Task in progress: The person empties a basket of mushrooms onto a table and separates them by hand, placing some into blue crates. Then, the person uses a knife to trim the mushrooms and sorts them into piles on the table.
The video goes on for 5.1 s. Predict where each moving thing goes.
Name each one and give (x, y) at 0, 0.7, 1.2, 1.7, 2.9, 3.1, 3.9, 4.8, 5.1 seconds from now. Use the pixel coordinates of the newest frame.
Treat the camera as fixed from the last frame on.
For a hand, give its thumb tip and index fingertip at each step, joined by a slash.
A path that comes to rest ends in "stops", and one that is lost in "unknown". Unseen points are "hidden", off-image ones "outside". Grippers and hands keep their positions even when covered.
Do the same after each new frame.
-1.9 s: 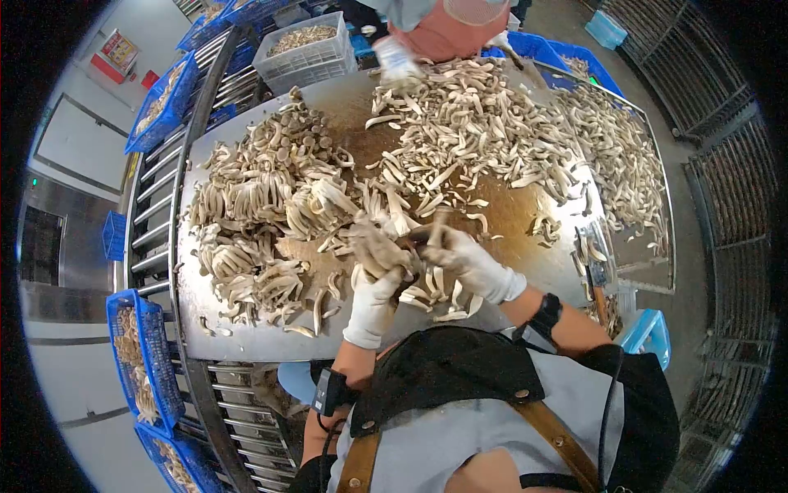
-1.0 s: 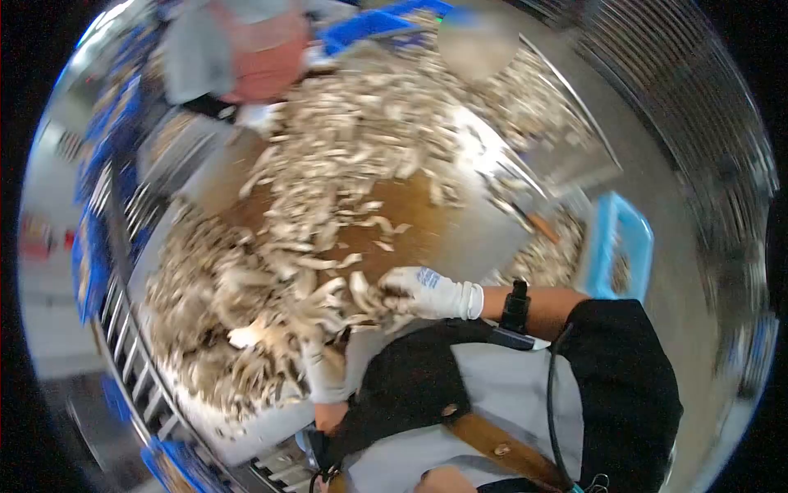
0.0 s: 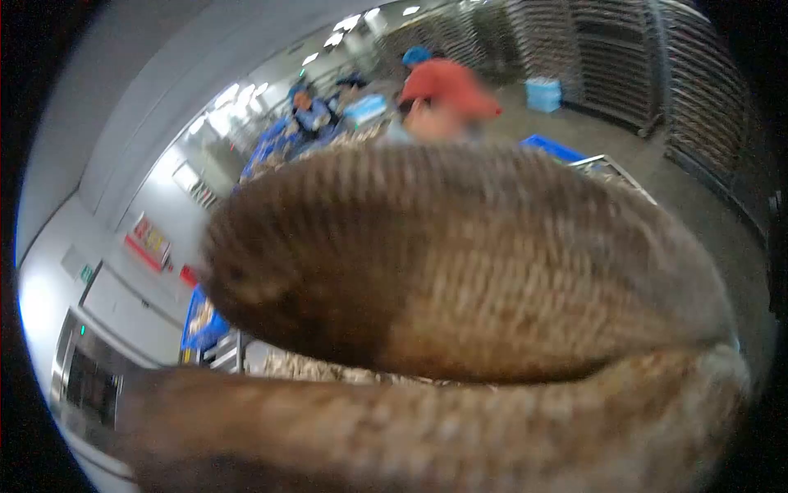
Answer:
oyster mushroom cluster: (416, 428) (393, 446) (397, 454) (403, 453) (398, 457) (393, 462) (410, 451) (441, 433) (423, 435)
left hand: (420, 432)/(421, 423) (405, 451)/(403, 442) (407, 463)/(402, 451) (413, 457)/(405, 444) (409, 468)/(408, 460) (405, 468)/(403, 462) (409, 463)/(410, 445) (454, 444)/(448, 425) (434, 442)/(437, 424)
right hand: (560, 391)/(540, 359) (519, 409)/(497, 361) (479, 406)/(437, 352) (639, 469)/(660, 423) (404, 450)/(332, 392) (392, 427)/(320, 366) (426, 361)/(391, 291) (453, 437)/(451, 420) (452, 433)/(445, 419)

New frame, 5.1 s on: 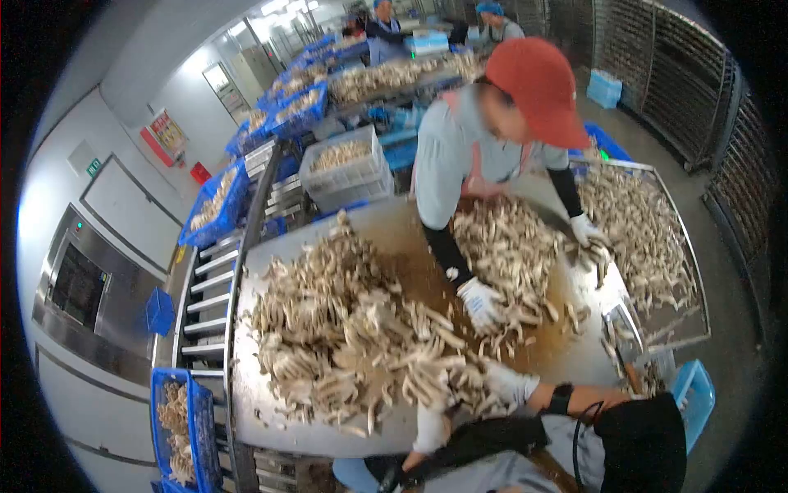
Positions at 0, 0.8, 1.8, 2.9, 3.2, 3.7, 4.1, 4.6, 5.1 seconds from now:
oyster mushroom cluster: (435, 386) (458, 395) hidden hidden hidden hidden hidden hidden hidden
small bunch of mushroom stems: hidden hidden hidden (412, 313) (428, 300) (435, 300) (441, 342) (425, 363) (455, 355)
left hand: (450, 397)/(455, 376) (460, 404)/(463, 394) (417, 392)/(405, 379) (437, 335)/(419, 320) (442, 323)/(417, 310) (444, 306)/(433, 294) (432, 340)/(440, 335) (438, 363)/(436, 349) (459, 377)/(452, 358)
right hand: (465, 390)/(458, 372) (458, 401)/(456, 388) (495, 356)/(491, 352) (467, 353)/(466, 347) (475, 345)/(467, 331) (468, 309)/(469, 309) (456, 337)/(451, 334) (460, 353)/(455, 346) (473, 367)/(460, 362)

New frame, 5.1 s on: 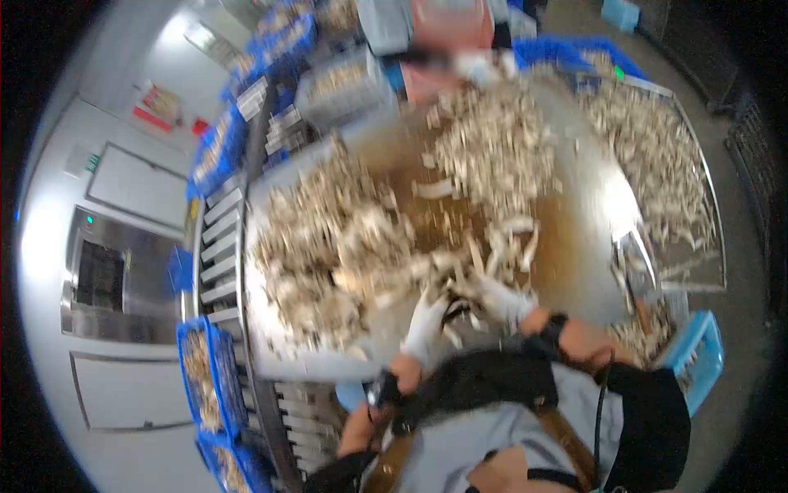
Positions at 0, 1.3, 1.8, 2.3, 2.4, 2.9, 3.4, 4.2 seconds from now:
small bunch of mushrooms: hidden (340, 297) (381, 317) (394, 317) (389, 316) (389, 321) (428, 316) hidden
left hand: (448, 296)/(442, 275) (353, 306)/(334, 290) (385, 328)/(374, 325) (399, 318)/(399, 309) (403, 319)/(399, 309) (405, 324)/(406, 314) (425, 324)/(428, 317) (362, 328)/(339, 327)
right hand: (462, 285)/(449, 279) (464, 266)/(464, 237) (418, 300)/(404, 283) (417, 317)/(417, 309) (416, 309)/(414, 302) (413, 315)/(416, 301) (426, 317)/(423, 309) (488, 252)/(486, 229)

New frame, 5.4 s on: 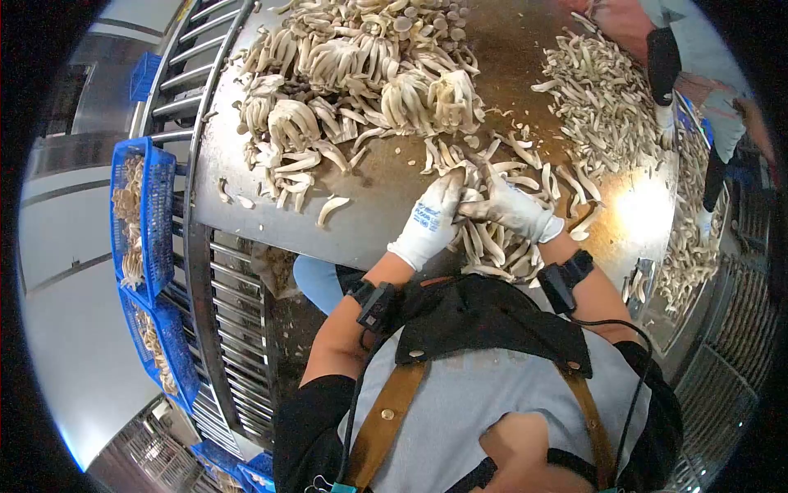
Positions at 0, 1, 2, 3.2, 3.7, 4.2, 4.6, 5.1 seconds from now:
bunch of mushrooms: (468, 187) (462, 207) (450, 196) (449, 194) (445, 173) (443, 157) hidden hidden
rounded oyster mushroom cluster: (293, 124) (293, 124) (293, 124) (293, 124) (293, 124) (293, 124) (291, 116) (387, 172)
left hand: (462, 218)/(457, 173) (465, 217)/(465, 192) (459, 221)/(437, 175) (450, 201)/(455, 167) (458, 189)/(453, 175) (447, 175)/(435, 160) (306, 112)/(294, 105) (399, 188)/(367, 151)
right hand: (463, 211)/(465, 159) (487, 222)/(497, 191) (481, 222)/(476, 204) (492, 209)/(486, 187) (492, 190)/(487, 172) (486, 188)/(486, 151) (457, 232)/(457, 209) (432, 198)/(421, 176)

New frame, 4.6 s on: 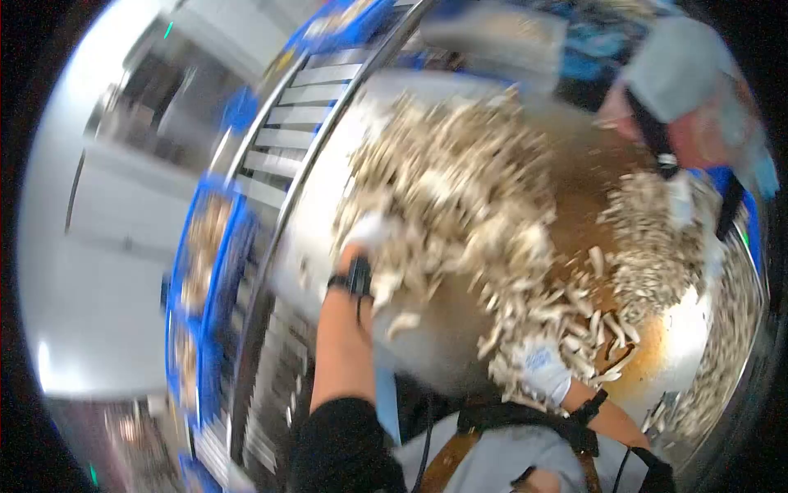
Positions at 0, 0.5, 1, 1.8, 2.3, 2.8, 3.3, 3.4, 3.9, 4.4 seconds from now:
rounded oyster mushroom cluster: (384, 228) (463, 314) (509, 343) (507, 339) (514, 339) (508, 337) (505, 327) (508, 329) (509, 348) (517, 360)
left hand: (399, 231)/(388, 218) (469, 329)/(450, 293) (504, 362)/(510, 351) (506, 368)/(508, 360) (522, 372)/(525, 355) (505, 354)/(517, 348) (504, 350)/(511, 339) (514, 358)/(516, 341) (496, 345)/(499, 348) (528, 378)/(529, 366)
right hand: (507, 369)/(512, 349) (495, 344)/(489, 320) (506, 357)/(527, 323) (513, 351)/(528, 323) (519, 357)/(535, 323) (513, 361)/(519, 321) (520, 352)/(524, 325) (519, 348)/(523, 322) (537, 360)/(531, 344) (532, 360)/(525, 354)

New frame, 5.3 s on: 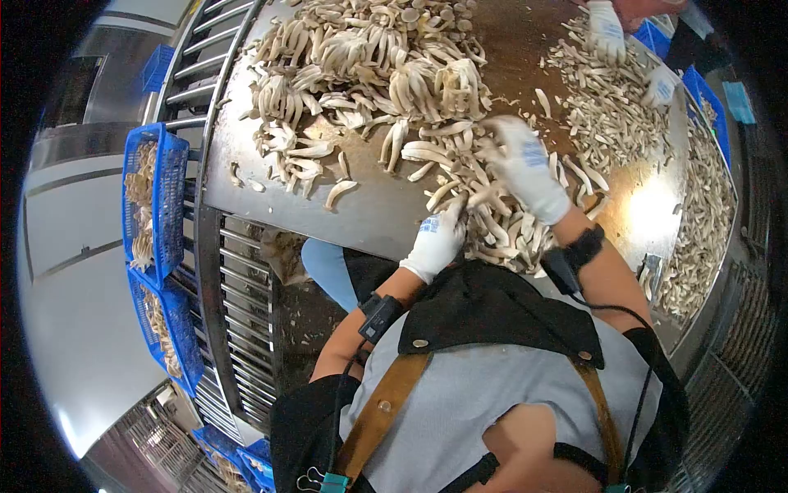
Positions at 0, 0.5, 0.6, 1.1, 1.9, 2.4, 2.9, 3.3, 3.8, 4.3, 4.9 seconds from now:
small long-stemmed mushroom clump: (394, 143) (382, 124) (393, 124) (436, 163) (410, 151) hidden hidden hidden hidden hidden hidden
handful of mushroom stems: (308, 158) (308, 158) (308, 158) (308, 158) (308, 158) (306, 148) (417, 147) (411, 152) hidden hidden hidden
small pale mushroom cluster: (278, 137) (278, 137) (278, 137) (278, 137) (278, 137) (278, 137) (278, 137) (278, 137) (278, 137) (282, 136) (431, 159)
left hand: (462, 221)/(466, 201) (405, 145)/(388, 118) (414, 134)/(402, 117) (438, 156)/(441, 163) (408, 141)/(410, 155) (332, 146)/(304, 150) (415, 163)/(407, 142) (419, 170)/(399, 142) (379, 177)/(337, 165) (287, 124)/(273, 130) (433, 173)/(431, 154)
right hand: (484, 145)/(485, 125) (463, 176)/(461, 155) (483, 174)/(475, 155) (445, 179)/(432, 144) (444, 143)/(440, 119) (425, 177)/(412, 149) (422, 156)/(420, 145) (439, 155)/(432, 140) (399, 155)/(393, 148) (446, 168)/(440, 145) (480, 176)/(476, 166)

